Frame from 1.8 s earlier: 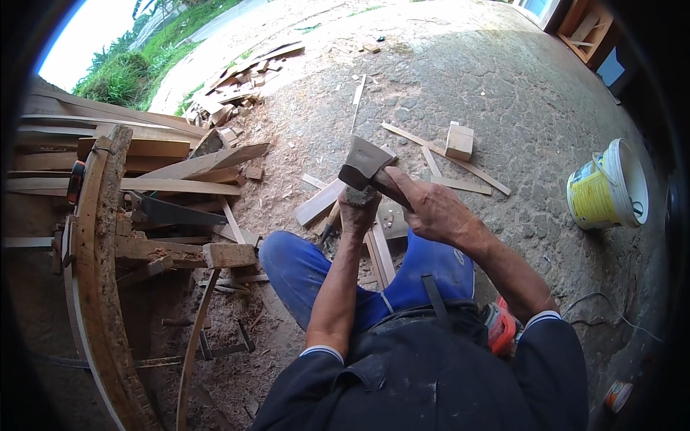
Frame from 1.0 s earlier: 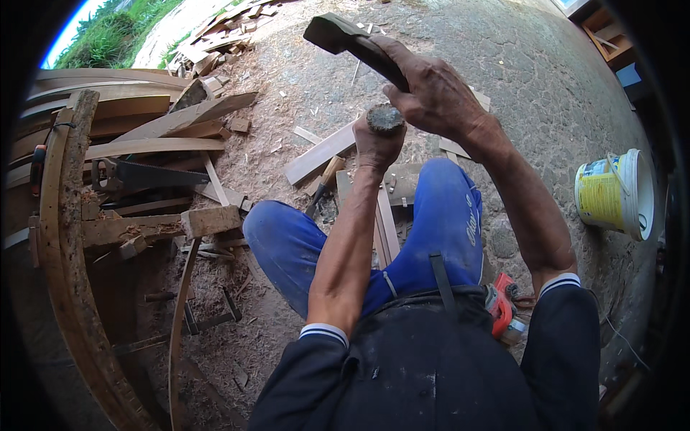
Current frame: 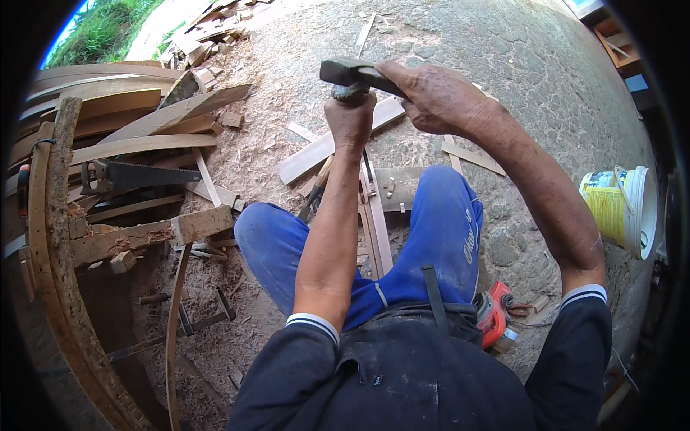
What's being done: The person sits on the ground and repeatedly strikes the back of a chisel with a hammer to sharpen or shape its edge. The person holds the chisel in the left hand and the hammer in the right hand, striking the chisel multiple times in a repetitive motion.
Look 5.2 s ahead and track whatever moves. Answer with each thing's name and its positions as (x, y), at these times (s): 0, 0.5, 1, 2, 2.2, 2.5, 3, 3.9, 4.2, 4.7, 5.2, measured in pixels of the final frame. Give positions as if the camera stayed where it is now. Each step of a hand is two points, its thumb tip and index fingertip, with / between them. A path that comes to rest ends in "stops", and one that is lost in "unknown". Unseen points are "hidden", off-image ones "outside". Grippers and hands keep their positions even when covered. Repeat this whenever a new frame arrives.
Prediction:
hatchet with wooden handle: (369, 77) (359, 74) (359, 71) (441, 172) (436, 168) (437, 169) (437, 166) (398, 198) (464, 175) (423, 191) hidden
narrow chisel with mushroomed handle: (353, 113) (348, 115) (350, 115) (319, 99) (346, 112) (347, 143) (344, 162) (362, 201) (373, 165) (371, 180) (369, 177)
left hand: (369, 96)/(367, 97) (360, 90)/(355, 91) (359, 94)/(355, 96) (338, 70)/(325, 68) (365, 100)/(341, 81) (381, 130)/(353, 119) (372, 146)/(364, 153) (400, 181)/(390, 168) (397, 163)/(389, 156) (406, 171)/(391, 160) (397, 169)/(382, 166)
right hand: (411, 96)/(386, 73) (403, 80)/(371, 69) (399, 80)/(375, 69) (439, 195)/(443, 171) (438, 194)/(441, 171) (438, 191)/(441, 170) (438, 192)/(441, 168) (430, 240)/(421, 186) (458, 242)/(489, 158) (440, 236)/(441, 191) (662, 210)/(665, 206)

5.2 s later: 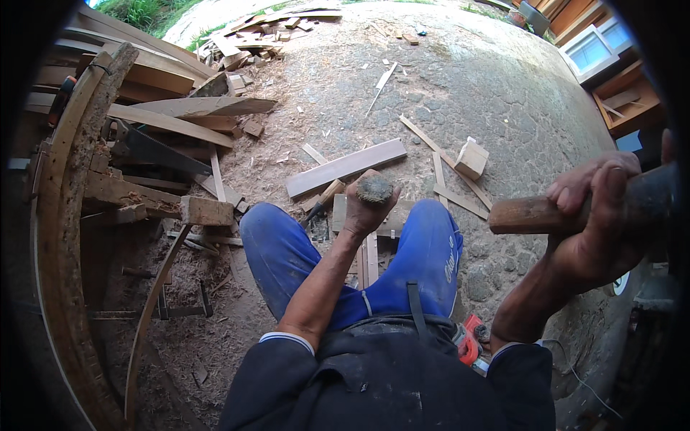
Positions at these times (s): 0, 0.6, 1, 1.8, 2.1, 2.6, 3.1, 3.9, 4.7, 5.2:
hatchet with wooden handle: (625, 205) (436, 220) (437, 224) (404, 128) (386, 129) (379, 111) (378, 102) (388, 94) (427, 177) (423, 195)
narrow chisel with mushroomed handle: (372, 196) (383, 193) (369, 154) (368, 149) (366, 149) (367, 138) (367, 143) (366, 147) (366, 150) (356, 119)
left hand: (397, 193)/(385, 189) (410, 189)/(394, 191) (390, 151)/(377, 154) (387, 147)/(382, 143) (380, 134)/(379, 132) (377, 125)/(377, 130) (372, 128)/(369, 132) (373, 131)/(373, 139) (370, 133)/(368, 139) (373, 101)/(364, 105)
right hand: (583, 169)/(590, 174) (431, 251)/(439, 219) (426, 249)/(435, 220) (425, 161)/(420, 121) (418, 156)/(399, 124) (411, 129)/(397, 117) (401, 115)/(392, 96) (408, 125)/(396, 97) (430, 196)/(432, 169) (428, 218)/(431, 190)

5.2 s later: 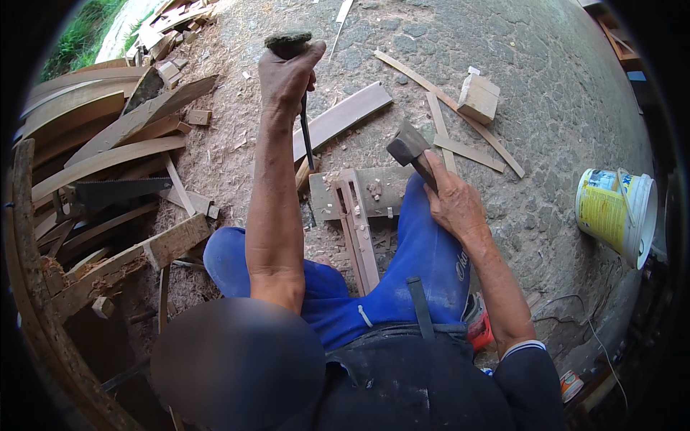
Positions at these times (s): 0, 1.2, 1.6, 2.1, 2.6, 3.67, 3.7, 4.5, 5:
hatchet with wooden handle: (420, 162) (415, 158) (413, 156) (422, 151) (434, 149) (434, 154) (435, 153) (452, 167) (405, 183)
narrow chisel with mushroomed handle: (298, 92) (253, 218) stops
wide chisel with smooth wooden handle: (303, 176) (298, 179) (287, 169) (324, 125) (368, 163) (367, 171) (368, 168) (364, 154) (346, 183)
left hand: (324, 48)/(314, 57) (304, 183)/(296, 172) (300, 159)/(285, 148) (362, 120)/(341, 88) (403, 146)/(388, 127) (401, 145)/(387, 134) (400, 145)/(386, 135) (385, 137)/(376, 127) (373, 148)/(373, 135)
right hand: (431, 190)/(430, 154) (430, 184)/(429, 147) (428, 180)/(428, 147) (425, 178)/(434, 148) (430, 174)/(445, 158) (430, 178)/(445, 160) (431, 179)/(445, 161) (438, 192)/(442, 160) (420, 231)/(427, 166)

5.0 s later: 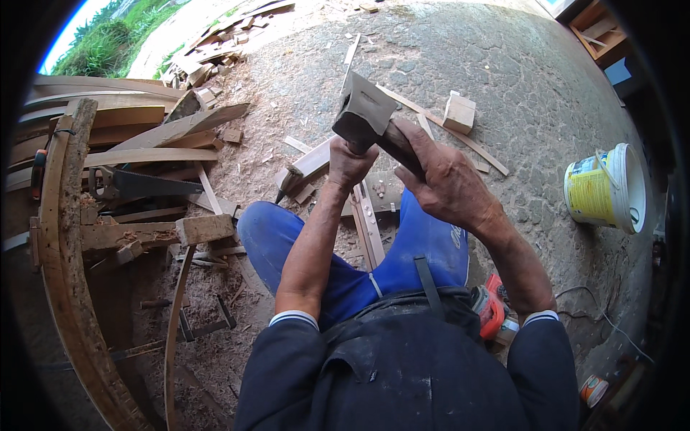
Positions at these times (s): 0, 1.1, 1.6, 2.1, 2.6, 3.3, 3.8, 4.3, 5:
hatchet with wooden handle: (390, 136) (422, 165) (428, 175) (400, 139) (382, 163) (428, 160) (400, 150) (402, 166) (400, 157)
wide chisel with smooth wooden handle: (355, 154) (361, 136) (367, 144) (361, 159) (353, 185) (363, 143) (360, 168) (362, 181) (377, 175)
left hand: (374, 142)/(373, 133) (377, 137)/(367, 134) (384, 144)/(378, 137) (386, 152)/(382, 139) (382, 169)/(379, 154) (381, 143)/(372, 141) (386, 154)/(383, 137) (389, 173)/(380, 169) (392, 172)/(389, 162)
right hand: (406, 173)/(401, 122) (420, 199)/(424, 156) (424, 207)/(429, 167) (419, 173)/(408, 128) (421, 195)/(401, 159) (425, 190)/(429, 148) (427, 173)/(411, 137) (421, 193)/(411, 158) (414, 182)/(404, 144)

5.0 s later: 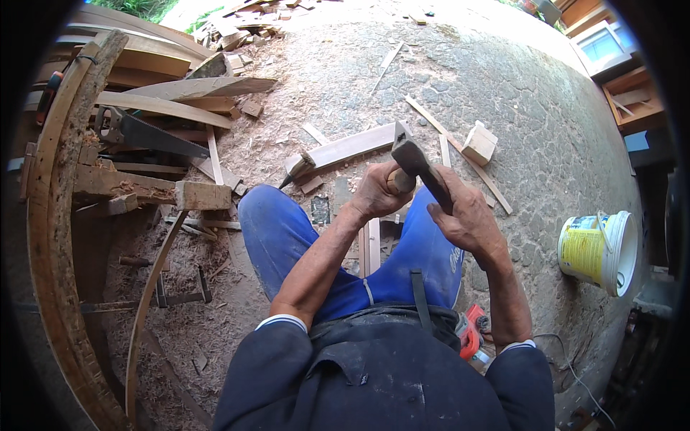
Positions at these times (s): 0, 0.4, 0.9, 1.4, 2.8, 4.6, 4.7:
hatchet with wooden handle: (426, 175) (476, 187) (453, 194) (438, 189) (433, 173) (420, 170) (426, 173)
wide chisel with smooth wooden handle: (395, 185) (393, 124) (356, 160) (357, 154) (353, 162) (351, 178) (350, 172)
left hand: (410, 186)/(410, 176) (415, 137)/(402, 101) (375, 146)/(369, 151) (382, 145)/(375, 149) (378, 154)/(370, 159) (381, 176)/(375, 181) (372, 161)/(366, 168)
right hand: (433, 202)/(433, 163) (452, 213)/(464, 182) (434, 223)/(444, 191) (424, 217)/(434, 176) (428, 204)/(433, 162) (426, 206)/(424, 160) (431, 205)/(431, 159)

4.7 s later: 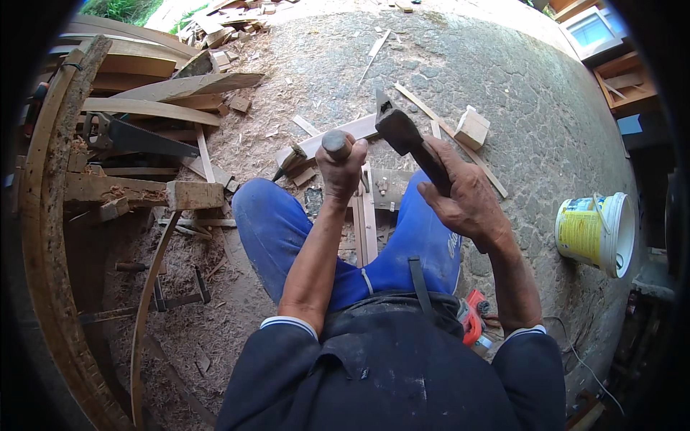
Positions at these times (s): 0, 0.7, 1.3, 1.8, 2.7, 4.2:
hatchet with wooden handle: (420, 153) (400, 119) (443, 189) (442, 188) (441, 182) (440, 181)
narrow chisel with mushroomed handle: (288, 163) (288, 163) (288, 163) (285, 166) (350, 126) (352, 149)
wide chisel with smooth wooden handle: (343, 157) (359, 145) (370, 104) (385, 141) stops
left hand: (364, 145)/(359, 152) (379, 139)/(376, 138) (403, 116)/(407, 101) (334, 140)/(326, 120) (371, 110)/(351, 99) (370, 135)/(363, 133)
right hand: (427, 185)/(425, 138) (421, 157)/(418, 109) (437, 207)/(452, 180) (439, 206)/(450, 186) (437, 201)/(449, 180) (436, 200)/(448, 179)

